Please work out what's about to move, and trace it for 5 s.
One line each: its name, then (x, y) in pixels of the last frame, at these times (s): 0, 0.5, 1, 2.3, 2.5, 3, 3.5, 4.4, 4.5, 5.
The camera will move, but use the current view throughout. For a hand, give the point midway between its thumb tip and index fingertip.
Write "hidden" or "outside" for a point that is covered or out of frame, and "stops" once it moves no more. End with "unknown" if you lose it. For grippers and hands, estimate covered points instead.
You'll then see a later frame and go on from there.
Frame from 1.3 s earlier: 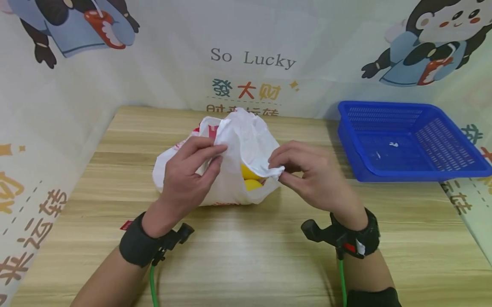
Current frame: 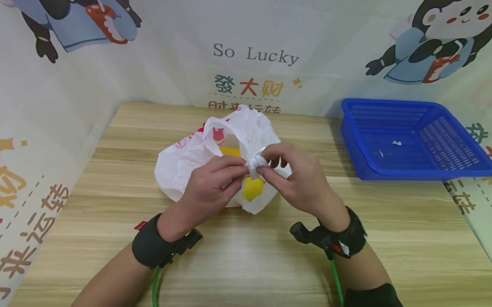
right hand: (255, 163) (254, 162) (245, 164) (246, 162) (247, 162) (247, 162) (247, 165) (250, 172) stops

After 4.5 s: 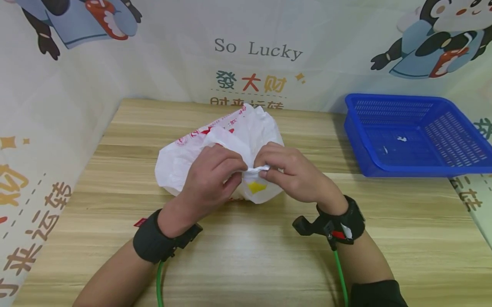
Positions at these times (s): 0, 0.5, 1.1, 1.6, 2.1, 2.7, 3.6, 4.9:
left hand: (238, 166) (240, 172) (245, 176) (243, 173) (246, 172) (246, 175) (248, 179) (252, 185)

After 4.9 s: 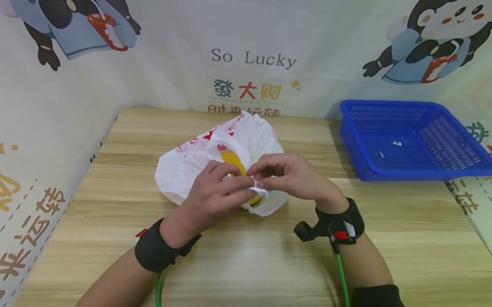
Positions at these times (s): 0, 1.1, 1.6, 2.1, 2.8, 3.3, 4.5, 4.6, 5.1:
left hand: (248, 189) (238, 186) stops

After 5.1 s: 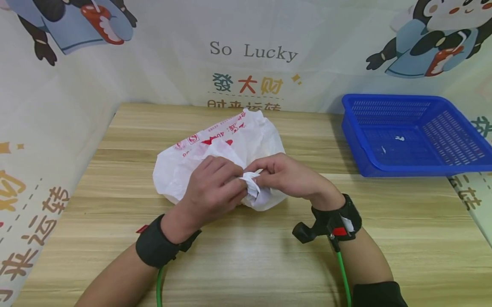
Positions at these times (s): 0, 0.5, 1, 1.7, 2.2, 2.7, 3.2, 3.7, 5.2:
white plastic bag of yellow fruit: (221, 159) (221, 158) (223, 158) (222, 159) (222, 157) (223, 156) (223, 154) (226, 154) (229, 153)
left hand: (238, 180) (236, 180) (238, 177) (236, 180) (237, 176) (237, 171) (230, 166) (218, 155) (207, 145)
right hand: (244, 179) (244, 181) (250, 164) (251, 166) (253, 171) (260, 161) (277, 145) (285, 136) (288, 134)

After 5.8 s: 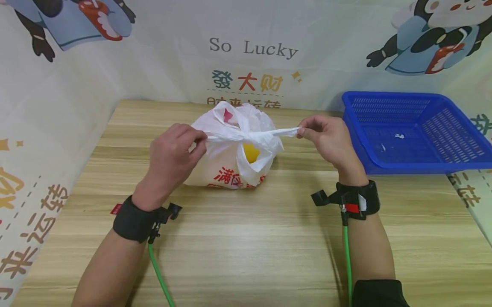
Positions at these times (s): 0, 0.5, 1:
left hand: (201, 139) (198, 138) (188, 133)
right hand: (289, 131) (294, 130) (305, 127)

